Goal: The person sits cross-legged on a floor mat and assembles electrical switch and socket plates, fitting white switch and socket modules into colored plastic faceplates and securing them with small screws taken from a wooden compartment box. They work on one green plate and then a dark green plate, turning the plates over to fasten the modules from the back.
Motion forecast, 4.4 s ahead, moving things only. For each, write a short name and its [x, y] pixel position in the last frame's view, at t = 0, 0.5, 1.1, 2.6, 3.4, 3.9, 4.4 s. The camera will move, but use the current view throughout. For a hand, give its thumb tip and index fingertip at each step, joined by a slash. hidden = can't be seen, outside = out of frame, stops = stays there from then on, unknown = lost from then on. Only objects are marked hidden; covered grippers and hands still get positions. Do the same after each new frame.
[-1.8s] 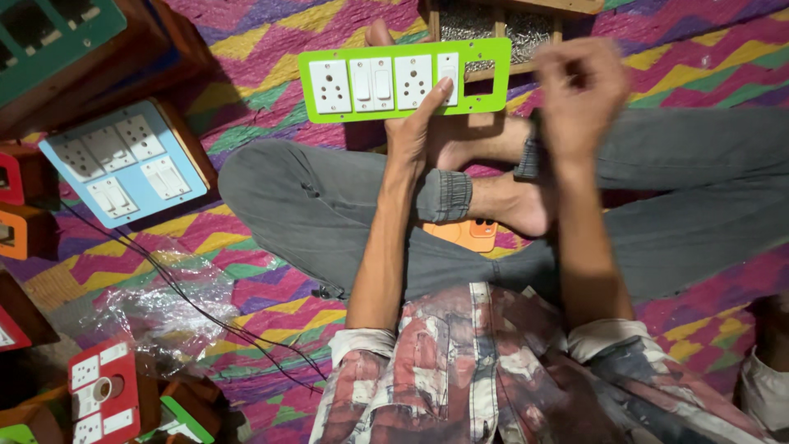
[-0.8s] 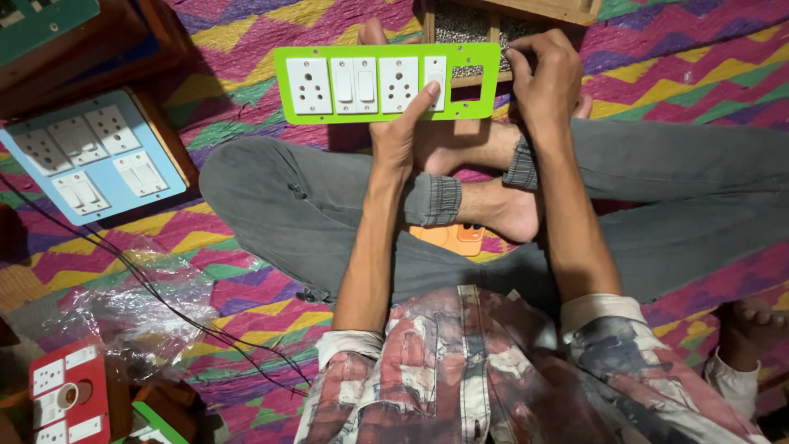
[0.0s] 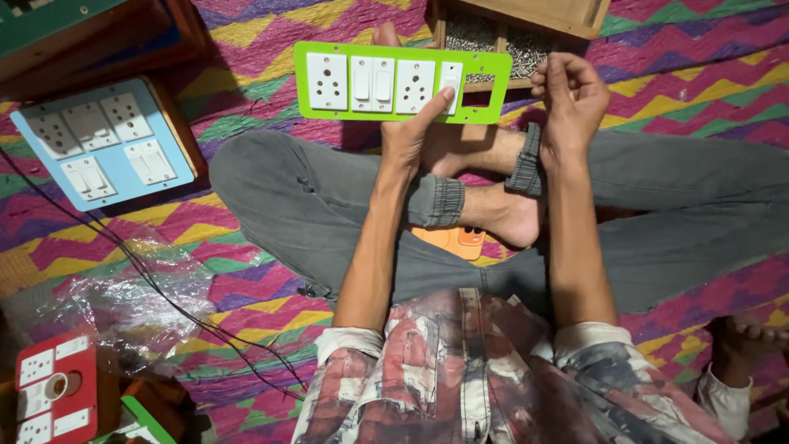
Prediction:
lime green switch plate: [402, 84] [403, 84] [409, 85] [410, 86] [536, 139] [451, 119] [417, 90]
left hand: [451, 94]/[385, 31] [453, 97]/[387, 33] [456, 94]/[384, 31] [460, 103]/[388, 32] [527, 191]/[556, 124] [456, 135]/[447, 81] [393, 88]/[430, 53]
right hand: [553, 61]/[552, 57] [493, 77]/[493, 65] [460, 79]/[463, 63] [476, 85]/[485, 68] [615, 110]/[596, 122] [595, 44]/[553, 56] [467, 54]/[471, 47]

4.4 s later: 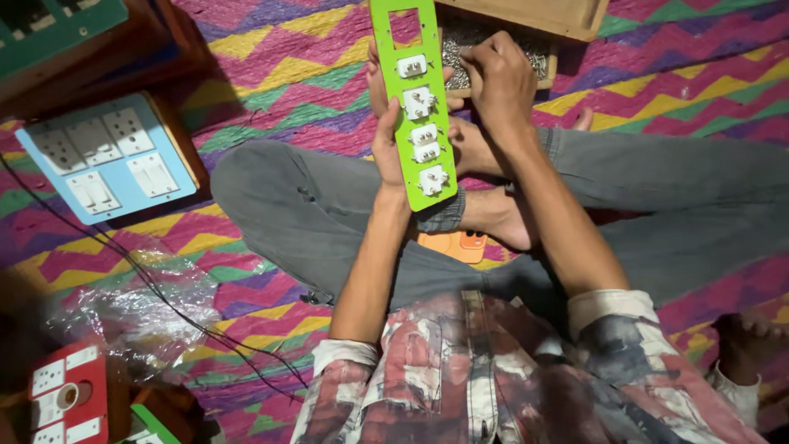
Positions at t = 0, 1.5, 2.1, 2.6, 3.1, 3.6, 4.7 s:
lime green switch plate: [414, 99] [428, 106] [430, 107] [437, 108] [435, 108] [440, 113] [427, 112]
left hand: [390, 98]/[426, 62] [399, 104]/[446, 102] [402, 103]/[441, 96] [410, 105]/[450, 103] [408, 106]/[446, 99] [413, 109]/[457, 104] [393, 112]/[420, 75]
right hand: [464, 61]/[468, 54] [445, 76]/[445, 64] [446, 76]/[448, 63] [448, 77]/[462, 72] [455, 77]/[456, 68] [451, 88]/[475, 70] [441, 100]/[459, 78]

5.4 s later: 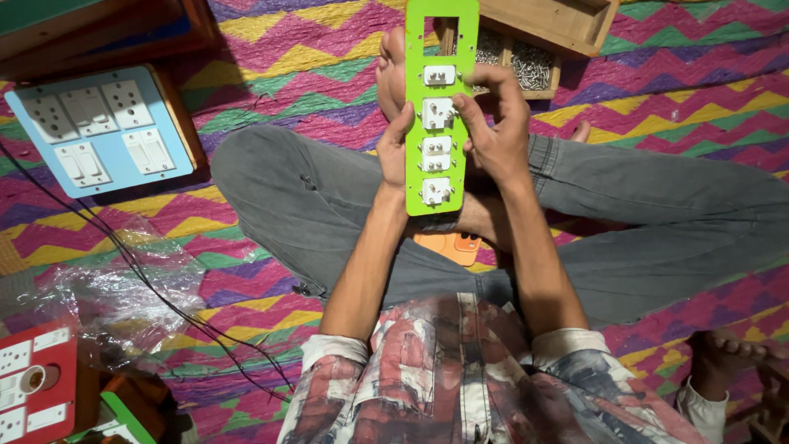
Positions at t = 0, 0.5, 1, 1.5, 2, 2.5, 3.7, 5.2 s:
lime green switch plate: [439, 107] [461, 104] [452, 121] [439, 120] [446, 119] [450, 121] [461, 126] [552, 178]
left hand: [407, 104]/[453, 95] [402, 113]/[440, 67] [453, 104]/[444, 72] [440, 93]/[425, 64] [449, 95]/[444, 75] [456, 97]/[449, 76] [467, 109]/[449, 74] [523, 210]/[509, 144]
right hand: [455, 96]/[469, 73] [511, 93]/[483, 88] [459, 121]/[459, 105] [533, 76]/[540, 60] [530, 72]/[536, 66] [538, 77]/[543, 49] [482, 100]/[503, 95] [612, 159]/[584, 154]

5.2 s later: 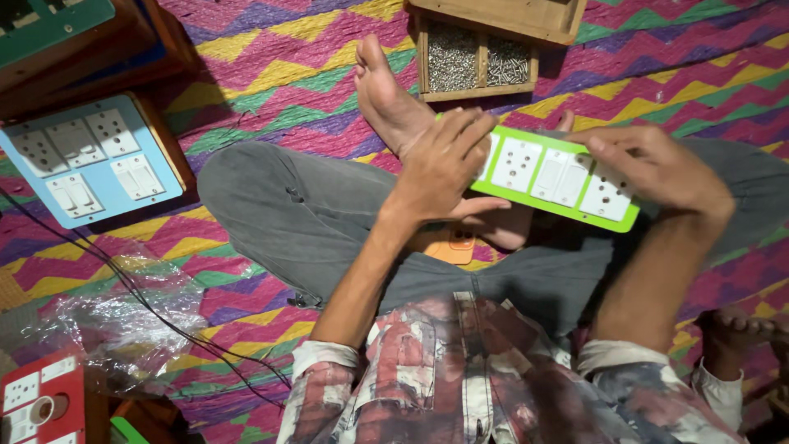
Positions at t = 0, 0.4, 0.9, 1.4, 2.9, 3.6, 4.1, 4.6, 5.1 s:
lime green switch plate: [533, 170] [452, 57] [379, 67] [380, 73] [397, 77] stops
left hand: [506, 205]/[486, 140] [421, 136]/[434, 95] [344, 102]/[411, 75] [351, 101]/[414, 79] [367, 101]/[373, 68] [357, 102]/[411, 81] [356, 102]/[407, 80] [358, 102]/[401, 75] [361, 104]/[368, 69]
right hand: [591, 147]/[564, 144] [597, 53]/[547, 49] [442, 66]/[445, 58] [457, 64]/[461, 61] [425, 116]/[439, 104] [423, 132]/[430, 96] [424, 130]/[443, 110] [426, 132]/[437, 102] [427, 127]/[440, 95]

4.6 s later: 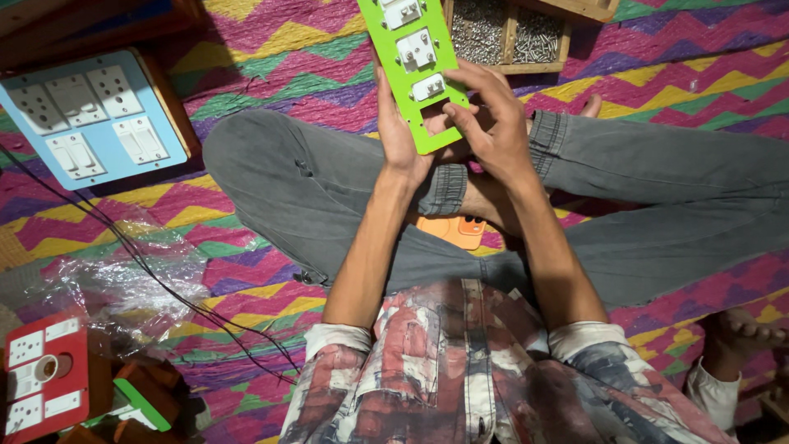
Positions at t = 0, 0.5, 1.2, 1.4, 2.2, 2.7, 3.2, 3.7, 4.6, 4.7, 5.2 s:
lime green switch plate: [412, 47] [414, 46] [415, 47] [415, 49] [421, 49] [437, 69] [454, 175] [438, 239] [416, 175] [420, 170] [394, 148]
left hand: [375, 72]/[423, 45] [378, 74]/[388, 36] [381, 78]/[380, 41] [381, 77]/[382, 40] [384, 72]/[418, 40] [398, 88]/[431, 47] [401, 193]/[469, 146] [390, 303]/[490, 290] [369, 256]/[440, 216] [355, 245]/[426, 202] [315, 207]/[375, 150]
right hand: [446, 110]/[461, 78] [448, 104]/[466, 70] [445, 104]/[461, 76] [446, 106]/[452, 74] [449, 107]/[458, 83] [453, 126]/[468, 98] [464, 193]/[477, 174] [461, 191]/[463, 162] [299, 192]/[299, 171] [287, 198]/[287, 178] [255, 191]/[258, 177]

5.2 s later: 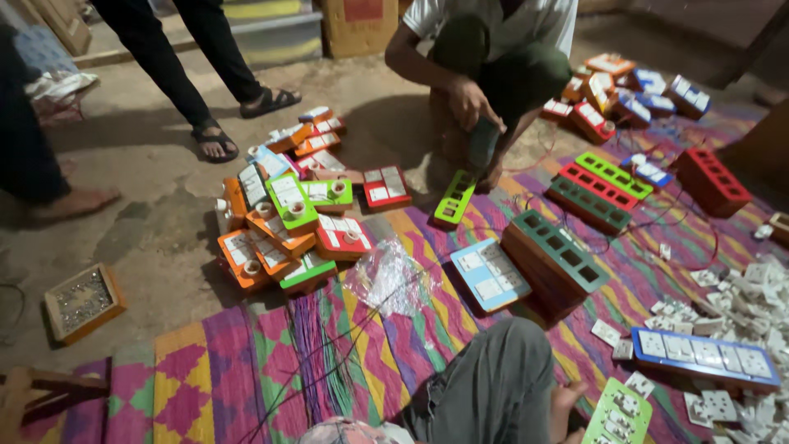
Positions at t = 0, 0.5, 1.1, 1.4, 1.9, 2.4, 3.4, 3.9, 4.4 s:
lime green switch plate: [618, 416] [615, 432] [625, 433] [621, 437] [623, 438] [622, 425] [579, 438] stops
left hand: [582, 368]/[635, 394] [598, 404]/[641, 433] [603, 422]/outside [596, 422]/[631, 443] [595, 422]/outside [593, 424]/outside outside outside outside
right hand: [536, 343]/[534, 345] outside outside outside outside outside outside unknown

